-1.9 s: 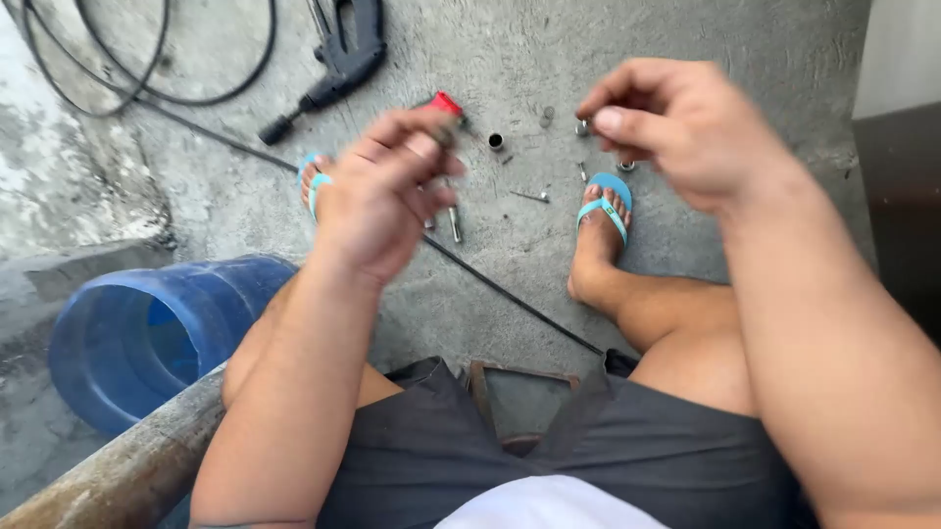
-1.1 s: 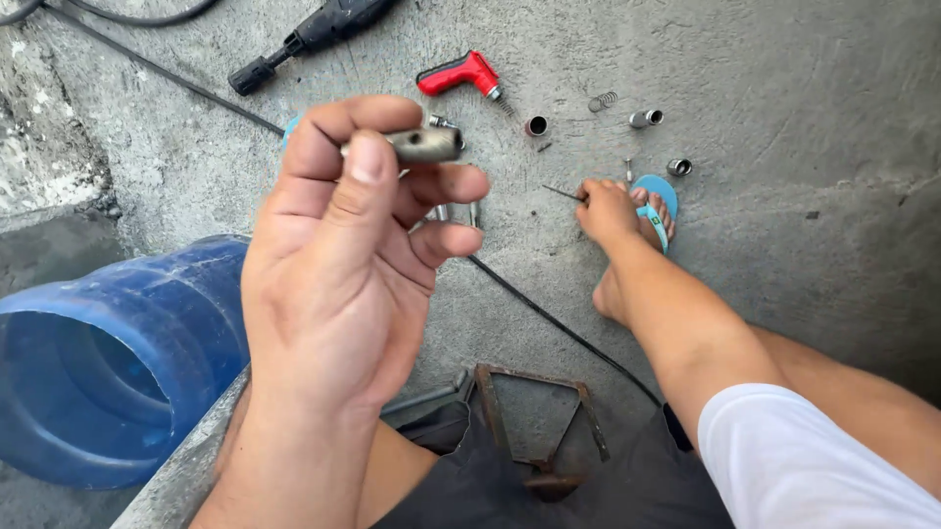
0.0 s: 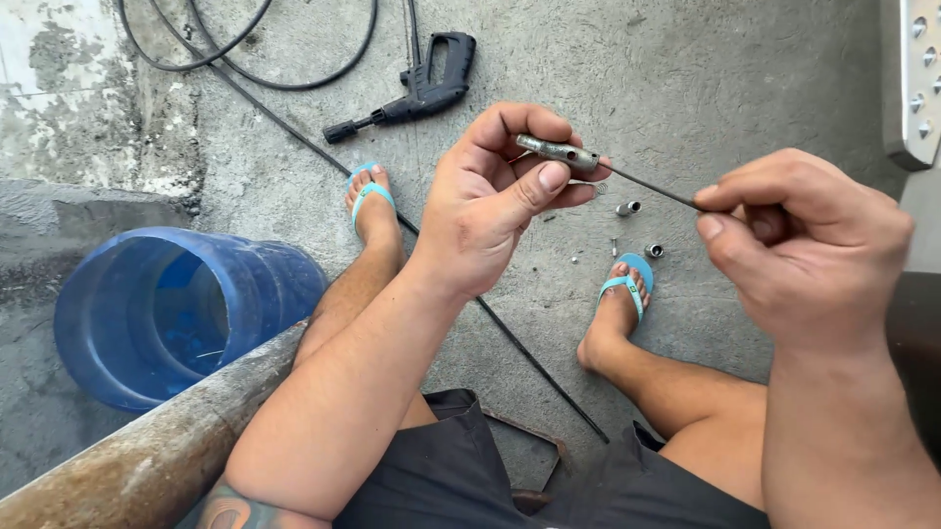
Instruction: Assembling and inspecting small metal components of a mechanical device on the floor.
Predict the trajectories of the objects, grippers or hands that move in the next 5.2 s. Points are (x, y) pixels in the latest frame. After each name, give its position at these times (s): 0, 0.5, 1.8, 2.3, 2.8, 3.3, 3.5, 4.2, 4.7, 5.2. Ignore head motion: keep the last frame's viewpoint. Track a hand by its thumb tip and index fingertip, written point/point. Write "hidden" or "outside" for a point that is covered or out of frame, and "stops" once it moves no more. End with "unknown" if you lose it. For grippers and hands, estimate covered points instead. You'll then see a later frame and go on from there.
short metal cylinder with side holes: (560, 151) (572, 167) (581, 180) (585, 170) (586, 168) (579, 185) (580, 194) (587, 186) (576, 173) (556, 143)
thin metal needle rod: (653, 187) (680, 185) hidden hidden hidden hidden outside hidden (758, 169) (743, 194)
left hand: (556, 169)/(553, 141) (578, 184)/(580, 146) (583, 184)/(582, 160) (591, 179)/(592, 154) (590, 178)/(590, 154) (584, 187)/(583, 163) (585, 192)/(584, 168) (588, 190)/(587, 166) (606, 185)/(601, 157) (563, 168)/(559, 139)
right hand: (705, 210)/(714, 196) (713, 208)/(716, 196) (733, 233)/(799, 224) (741, 205)/(795, 213) (744, 209)/(804, 209) (732, 249)/(816, 244) (754, 290)/(849, 279) (742, 231)/(806, 235) (809, 169)/(857, 183) (773, 178)/(824, 183)

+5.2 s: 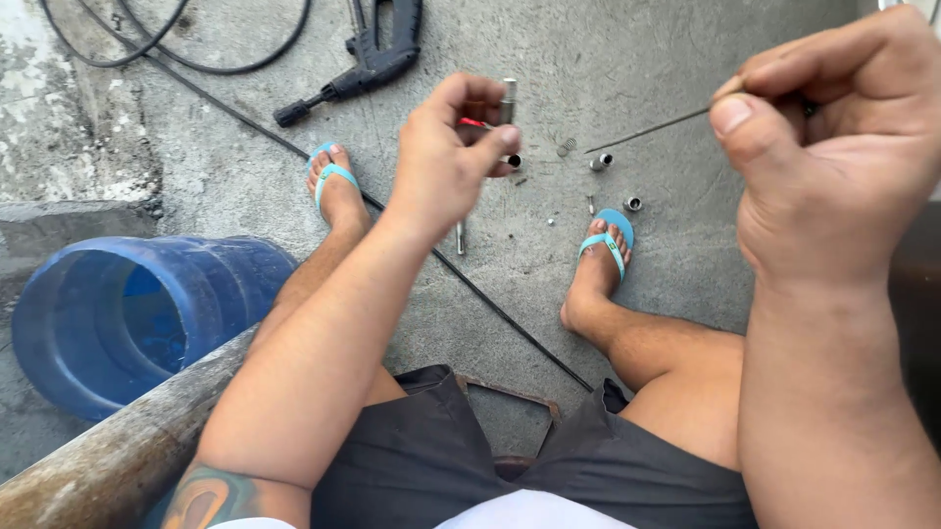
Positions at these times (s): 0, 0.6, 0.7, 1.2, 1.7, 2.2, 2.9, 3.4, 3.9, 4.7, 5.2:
short metal cylinder with side holes: (507, 106) (540, 144) (529, 135) (452, 80) (442, 73) (468, 144) (488, 201) (488, 201) hidden hidden hidden
thin metal needle rod: (650, 129) (663, 135) (660, 137) (663, 133) (661, 134) (625, 154) (657, 182) (617, 129) (550, 112) (470, 95) (465, 101)
slotted metal tube with narrow stem: (460, 237) (460, 237) (460, 237) (460, 237) (460, 237) (460, 237) (455, 191) (527, 113) hidden hidden hidden
left hand: (513, 132)/(505, 100) (532, 161)/(553, 125) (525, 152)/(542, 112) (451, 99)/(454, 61) (434, 79)/(441, 52) (452, 169)/(451, 157) (450, 237)/(437, 225) (464, 117)/(469, 121) (403, 114)/(427, 83) (399, 105)/(413, 65) (403, 105)/(417, 68)
right hand: (725, 113)/(781, 111) (736, 118)/(777, 109) (732, 114)/(774, 107) (731, 112)/(762, 98) (733, 127)/(758, 118) (677, 120)/(703, 113) (683, 175)/(705, 160) (662, 107)/(694, 91) (642, 116)/(710, 116) (469, 101)/(504, 109) (468, 99)/(495, 108)

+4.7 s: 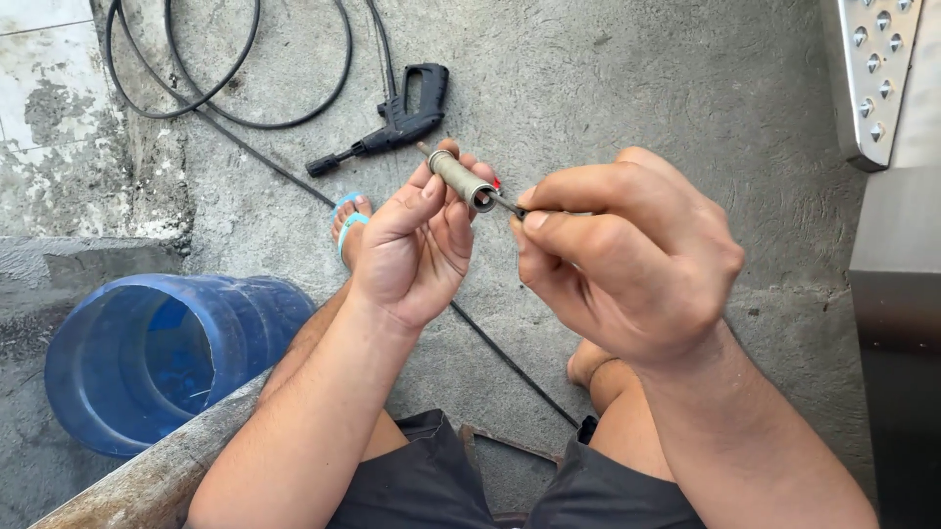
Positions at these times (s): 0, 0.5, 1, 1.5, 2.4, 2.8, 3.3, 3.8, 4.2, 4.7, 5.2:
short metal cylinder with side holes: hidden hidden hidden hidden hidden (517, 186) (497, 225) (510, 211) (511, 206) (498, 187) (494, 193)
thin metal needle rod: (507, 204) (501, 203) (524, 179) (585, 219) (674, 277) (626, 258) (559, 319) (545, 304) (543, 300) (519, 286) (502, 290)
slotted metal tube with narrow stem: hidden hidden (412, 328) (473, 293) (484, 310) stops
left hand: (433, 179)/(448, 145) (438, 179)/(451, 147) (420, 166)/(413, 147) (478, 293)/(460, 288) (469, 249)/(468, 237) (513, 207)/(523, 148) (469, 272)/(460, 207) (496, 268)/(461, 145) (509, 264)/(454, 157) (484, 254)/(430, 159) (484, 249)/(472, 175)
right hand: (505, 206)/(536, 220) (503, 199)/(527, 213) (547, 183)/(566, 189) (705, 223)/(733, 203) (664, 222)/(665, 207) (616, 230)/(613, 192) (540, 282)/(561, 223) (547, 252)/(563, 211) (543, 244)/(557, 205) (537, 251)/(554, 198) (535, 245)/(544, 211)

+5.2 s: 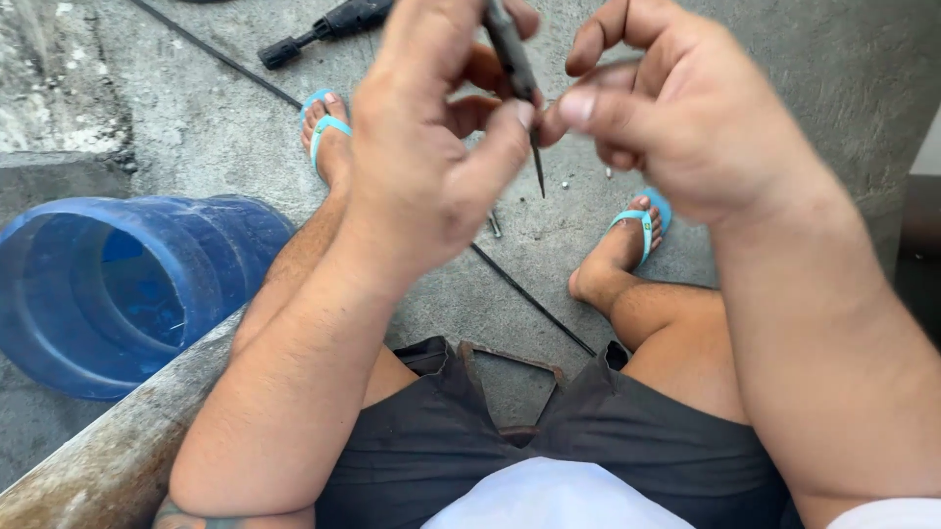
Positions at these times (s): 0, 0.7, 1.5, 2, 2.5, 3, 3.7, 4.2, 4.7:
short metal cylinder with side holes: (510, 51) (466, 78) (477, 89) (468, 87) (493, 81) (499, 69) (511, 60) (510, 79) (507, 77)
thin metal needle rod: (537, 159) (495, 157) (489, 167) (492, 162) (514, 173) (548, 198) (566, 168) (564, 183) (564, 192)
left hand: (513, 105)/outside (471, 129)/outside (473, 139)/outside (474, 138)/outside (500, 144)/outside (528, 134)/outside (544, 126)/outside (542, 146)/outside (536, 133)/outside
right hand: (574, 103)/(587, 55) (573, 195)/(575, 190) (562, 206)/(565, 198) (560, 200)/(564, 197) (554, 200)/(559, 189) (592, 219)/(595, 204) (602, 196)/(605, 178) (612, 207)/(610, 198) (592, 204)/(593, 196)

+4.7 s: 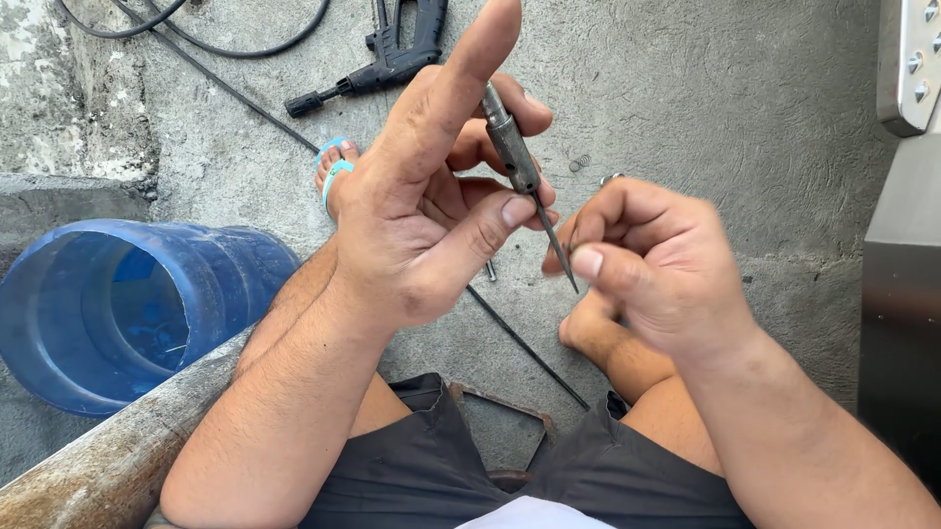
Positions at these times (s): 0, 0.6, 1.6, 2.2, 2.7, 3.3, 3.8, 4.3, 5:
short metal cylinder with side holes: (510, 144) (543, 171) hidden (545, 164) (521, 142) (540, 160) (522, 148) (518, 130) (528, 119)
thin metal needle rod: (557, 247) (548, 232) hidden (560, 247) (563, 183) (588, 189) (577, 186) (513, 211) hidden
left hand: (533, 192)/(488, 22) (509, 197)/(550, 105) (542, 201)/(589, 130) (556, 208)/(567, 100) (555, 183)/(518, 113) (558, 195)/(543, 148) (549, 192)/(549, 165) (532, 174)/(510, 149) (509, 149)/(495, 123)
right hand: (583, 256)/(584, 248) (564, 204)/(591, 206) (556, 200)/(580, 199) (576, 187)/(584, 181) (573, 196)/(575, 153) (607, 196)/(596, 176) (604, 199)/(599, 180) (643, 152)/(622, 113) (625, 144)/(641, 125)

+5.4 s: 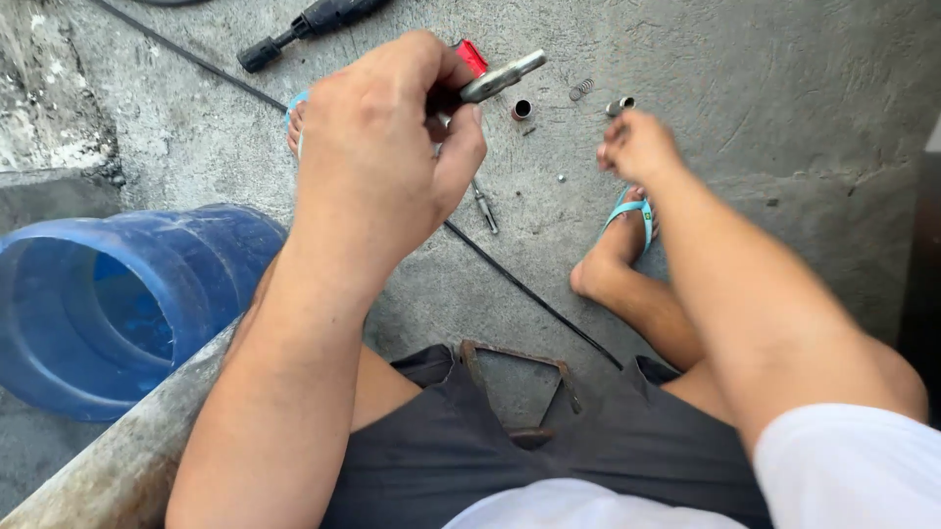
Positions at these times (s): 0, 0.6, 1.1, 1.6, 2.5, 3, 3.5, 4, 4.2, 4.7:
short metal cylinder with side holes: (501, 76) (480, 79) (474, 78) (483, 93) (574, 155) (575, 108) outside outside outside (724, 20)
thin metal needle rod: hidden (432, 100) (424, 100) (452, 123) (502, 162) (495, 148) (653, 67) (684, 45) (678, 49) (635, 74)
slotted metal tube with narrow stem: (484, 207) (484, 207) (484, 207) (486, 209) hidden hidden (512, 187) (534, 204) (538, 199) (563, 204)
left hand: (464, 112)/(450, 98) (457, 111)/(437, 88) (447, 110)/(431, 85) (453, 126)/(443, 97) (524, 190)/(514, 156) (534, 162)/(518, 122) (516, 159)/(516, 78) (511, 155)/(517, 96) (515, 156)/(519, 92) (524, 161)/(530, 103)
right hand: (599, 152)/(605, 143) (514, 207)/(519, 202) (498, 207)/(497, 204) (497, 224)/(505, 221) (644, 93)/(610, 98) (599, 112)/(585, 81) (851, 3)/(831, 4) outside/(884, 1) outside/(866, 1) (765, 18)/(735, 20)

